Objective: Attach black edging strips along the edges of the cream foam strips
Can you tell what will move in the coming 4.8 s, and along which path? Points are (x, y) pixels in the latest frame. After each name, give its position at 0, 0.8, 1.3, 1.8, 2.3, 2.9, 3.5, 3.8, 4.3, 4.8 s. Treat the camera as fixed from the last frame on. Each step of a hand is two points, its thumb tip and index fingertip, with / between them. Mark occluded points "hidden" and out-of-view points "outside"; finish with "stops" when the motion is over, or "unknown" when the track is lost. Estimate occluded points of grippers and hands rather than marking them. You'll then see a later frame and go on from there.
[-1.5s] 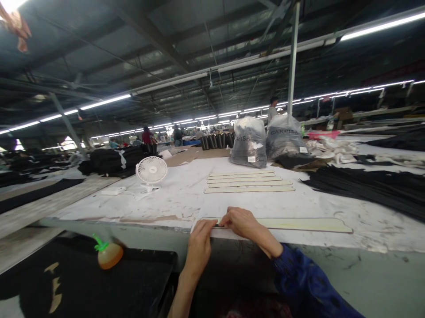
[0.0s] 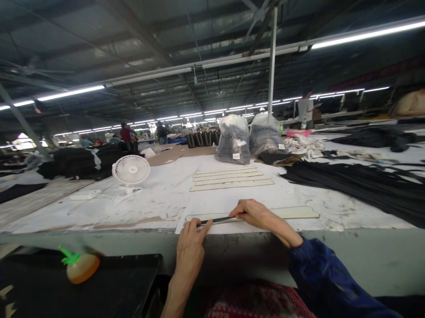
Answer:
black edging strip: (227, 218) (227, 222) (238, 218) (250, 218) (251, 219) (256, 217) (259, 219) (258, 219) (244, 221) (246, 220)
left hand: (194, 236)/(210, 220) (185, 223)/(193, 217) (226, 217)/(232, 213) (224, 219)/(237, 218) (222, 220)/(233, 217) (250, 218)/(257, 215) (250, 218)/(258, 220) (251, 217)/(259, 220) (274, 216)/(283, 215) (278, 218)/(289, 217)
right hand: (238, 214)/(229, 217) (241, 217)/(230, 219) (244, 214)/(235, 214) (264, 215)/(256, 216) (265, 216)/(256, 218) (273, 210)/(264, 209) (294, 216)/(291, 214) stops

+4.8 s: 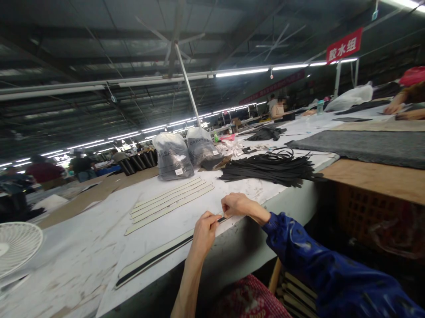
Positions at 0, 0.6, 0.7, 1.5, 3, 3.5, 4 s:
left hand: (216, 221)/(224, 216) (214, 224)/(229, 215) (213, 225)/(229, 215) (216, 223)/(228, 215) (153, 234)/(162, 223) (119, 231)/(120, 223) unknown
right hand: (227, 216)/(225, 213) (245, 203)/(242, 201) (244, 204)/(242, 202) (244, 197)/(242, 198) unknown

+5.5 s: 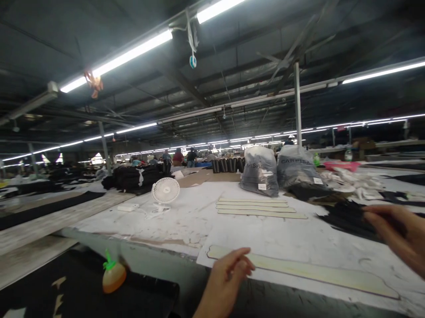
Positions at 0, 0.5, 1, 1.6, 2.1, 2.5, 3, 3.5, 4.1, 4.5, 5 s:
black edging strip: hidden (279, 290) (268, 298) (218, 250) (212, 253) (212, 254) (212, 254) (218, 254) (234, 259) stops
left hand: (243, 261)/(248, 246) (233, 265)/(240, 261) (257, 284)/(256, 288) (203, 257)/(207, 254) (205, 263)/(210, 256) (204, 265)/(210, 258) (202, 261)/(207, 252) (204, 259)/(211, 249) (202, 262)/(217, 254) (203, 262)/(217, 255) (199, 251)/(200, 244)

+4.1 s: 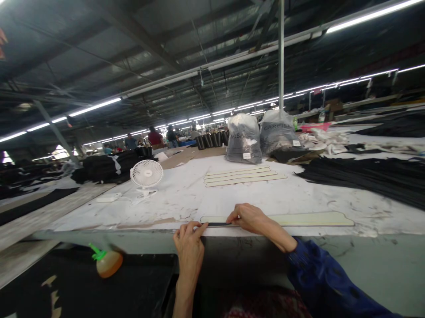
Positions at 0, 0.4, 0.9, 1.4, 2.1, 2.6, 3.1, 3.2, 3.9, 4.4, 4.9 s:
black edging strip: (224, 224) (224, 225) (222, 224) (222, 226) (220, 225) (228, 223) (253, 222) (254, 223) (253, 224) (260, 222) (274, 222)
left hand: (195, 233)/(208, 224) (195, 233)/(208, 224) (189, 224)/(190, 219) (205, 225)/(210, 224) (202, 225)/(206, 219) (220, 224)/(228, 217) (220, 226)/(234, 221) (220, 226)/(234, 222) (218, 220)/(224, 213) (253, 221)/(261, 216) (253, 223)/(268, 221)
right hand: (235, 221)/(227, 223) (235, 221)/(228, 224) (235, 222)/(227, 225) (234, 222)/(226, 225) (236, 222)/(226, 225) (238, 219)/(229, 221) (268, 219)/(257, 220) (269, 219)/(258, 221) (269, 220)/(258, 222) (273, 218)/(261, 220) (302, 220)/(289, 220)

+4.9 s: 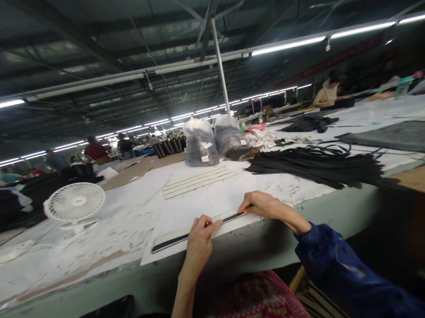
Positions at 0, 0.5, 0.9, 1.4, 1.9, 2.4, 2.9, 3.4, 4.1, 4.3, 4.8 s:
black edging strip: (227, 219) (226, 220) (210, 228) stops
left hand: (209, 226)/(222, 220) (209, 226)/(221, 221) (230, 215)/(239, 211) (232, 217)/(244, 207) (233, 219)/(249, 212) stops
right hand: (247, 210)/(239, 213) (248, 210)/(239, 214) (247, 211)/(239, 213) (269, 197)/(263, 198) (274, 198)/(271, 198) (276, 199)/(272, 199) (276, 200)/(271, 199) (277, 199)/(275, 194) (274, 199)/(269, 198) stops

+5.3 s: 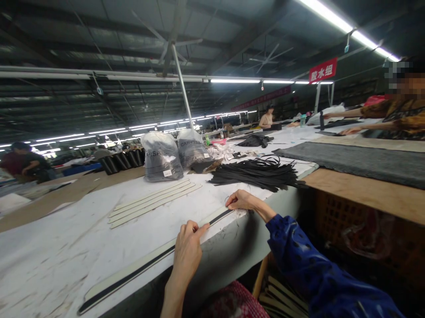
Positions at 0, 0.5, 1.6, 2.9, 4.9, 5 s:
black edging strip: (173, 250) (173, 249) (170, 249) (173, 246) (179, 243) (174, 247)
left hand: (195, 233)/(209, 224) (194, 235)/(209, 224) (188, 244)/(196, 222) (62, 309)/(69, 288) (75, 303)/(79, 287) (81, 299)/(80, 286)
right hand: (231, 208)/(227, 207) (230, 205)/(227, 207) (190, 210)/(189, 208) (222, 207)/(220, 205) unknown

